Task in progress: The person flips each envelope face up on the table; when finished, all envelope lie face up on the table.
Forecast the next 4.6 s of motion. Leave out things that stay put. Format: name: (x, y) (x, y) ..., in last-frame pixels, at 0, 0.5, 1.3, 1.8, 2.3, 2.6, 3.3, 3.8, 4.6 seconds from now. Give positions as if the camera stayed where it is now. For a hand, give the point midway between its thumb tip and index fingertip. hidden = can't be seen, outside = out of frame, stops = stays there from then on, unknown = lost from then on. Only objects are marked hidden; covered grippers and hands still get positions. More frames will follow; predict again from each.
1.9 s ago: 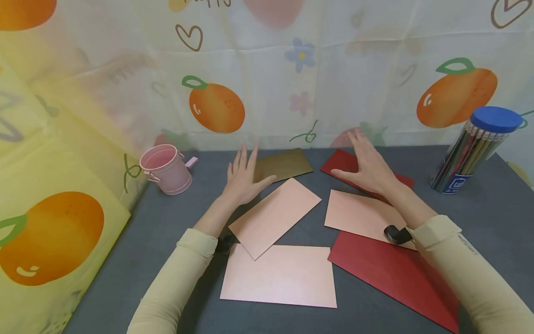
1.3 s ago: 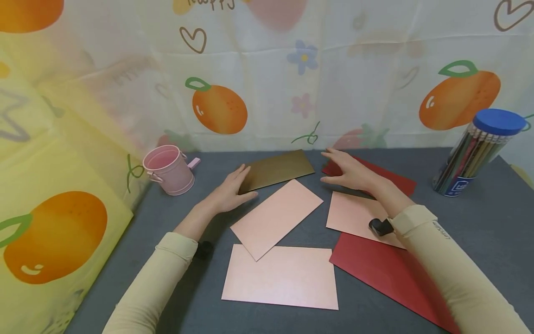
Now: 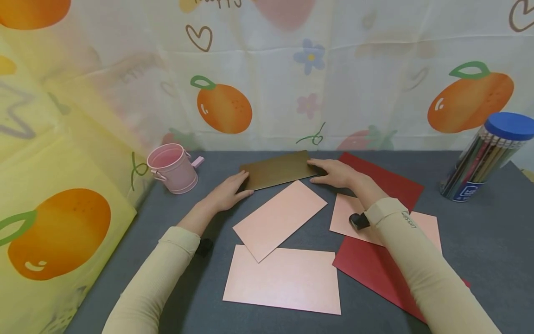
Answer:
gold envelope: (279, 170) (279, 169) (279, 165) (279, 165) (279, 165) (279, 164) (273, 160) stops
left hand: (246, 182) (246, 182) (242, 170) (238, 160) (239, 170) (240, 174) (233, 169) stops

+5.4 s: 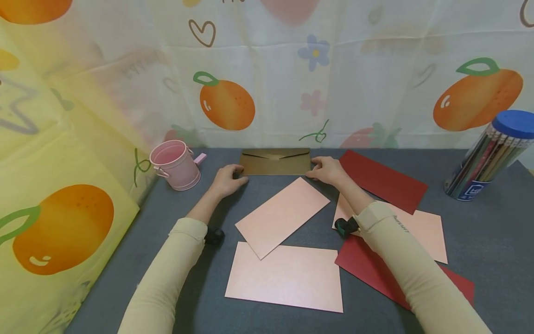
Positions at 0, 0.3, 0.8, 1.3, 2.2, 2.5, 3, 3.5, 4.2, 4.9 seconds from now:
pink envelope: (282, 216) (282, 216) (282, 216) (282, 216) (282, 216) (282, 217) (281, 216) (281, 213) (280, 200) (279, 203)
left hand: (240, 173) (240, 174) (249, 186) (261, 218) (261, 233) (262, 234) (262, 231) (260, 230) (245, 213) (237, 197)
right hand: (304, 166) (305, 168) (299, 178) (302, 200) (302, 205) (303, 205) (305, 203) (307, 200) (308, 192) (307, 189)

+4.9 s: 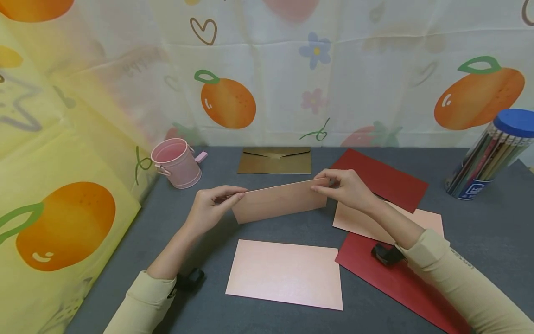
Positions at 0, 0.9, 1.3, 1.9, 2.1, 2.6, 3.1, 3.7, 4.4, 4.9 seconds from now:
pink envelope: (279, 201) (279, 200) (277, 196) (275, 191) (273, 193) stops
left hand: (238, 195) (238, 214) (234, 213) (229, 197) (228, 196) (227, 197) (229, 199) (231, 197) (231, 199) (233, 201)
right hand: (308, 188) (313, 203) (314, 204) (311, 193) (309, 192) (306, 197) stops

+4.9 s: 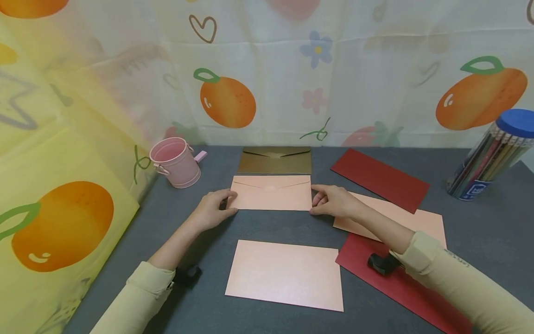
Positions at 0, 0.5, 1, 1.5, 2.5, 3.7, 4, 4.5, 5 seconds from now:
pink envelope: (285, 275) (285, 275) (285, 275) (285, 275) (286, 274) (285, 265) (285, 260) (285, 250) (285, 240)
left hand: (232, 201) (249, 216) (259, 257) (254, 272) (254, 273) (244, 269) (243, 261) (240, 246) (235, 236)
right hand: (305, 198) (306, 206) (309, 246) (312, 275) (314, 281) (312, 271) (311, 267) (312, 258) (318, 254)

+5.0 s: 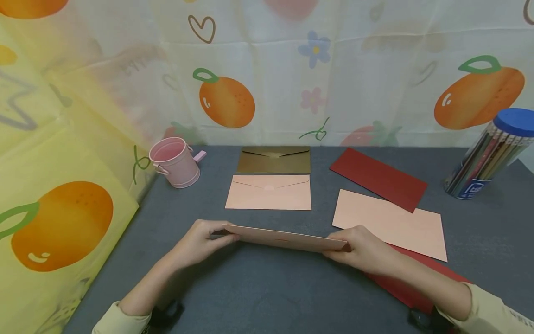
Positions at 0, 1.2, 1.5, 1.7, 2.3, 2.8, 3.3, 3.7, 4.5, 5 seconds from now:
pink envelope: (285, 239) (269, 231) (267, 233) (266, 236) (265, 239) (265, 238) (265, 239) (265, 239) (273, 243) (273, 243)
left hand: (234, 236) (220, 224) (219, 226) (219, 227) (218, 230) (219, 230) (219, 230) (219, 230) (262, 210) (312, 186)
right hand: (317, 253) (313, 235) (313, 236) (312, 239) (310, 242) (309, 242) (309, 242) (310, 242) (339, 211) (373, 188)

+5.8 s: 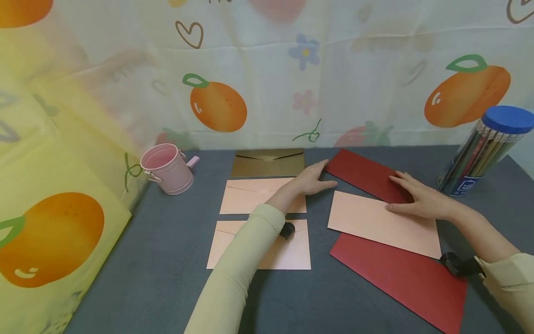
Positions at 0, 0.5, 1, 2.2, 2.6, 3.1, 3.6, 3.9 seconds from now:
left hand: (327, 170) (326, 172) (322, 170) (328, 167) (328, 163) (324, 160) (322, 160) (320, 164)
right hand: (383, 191) (383, 192) (383, 192) (391, 185) (396, 179) stops

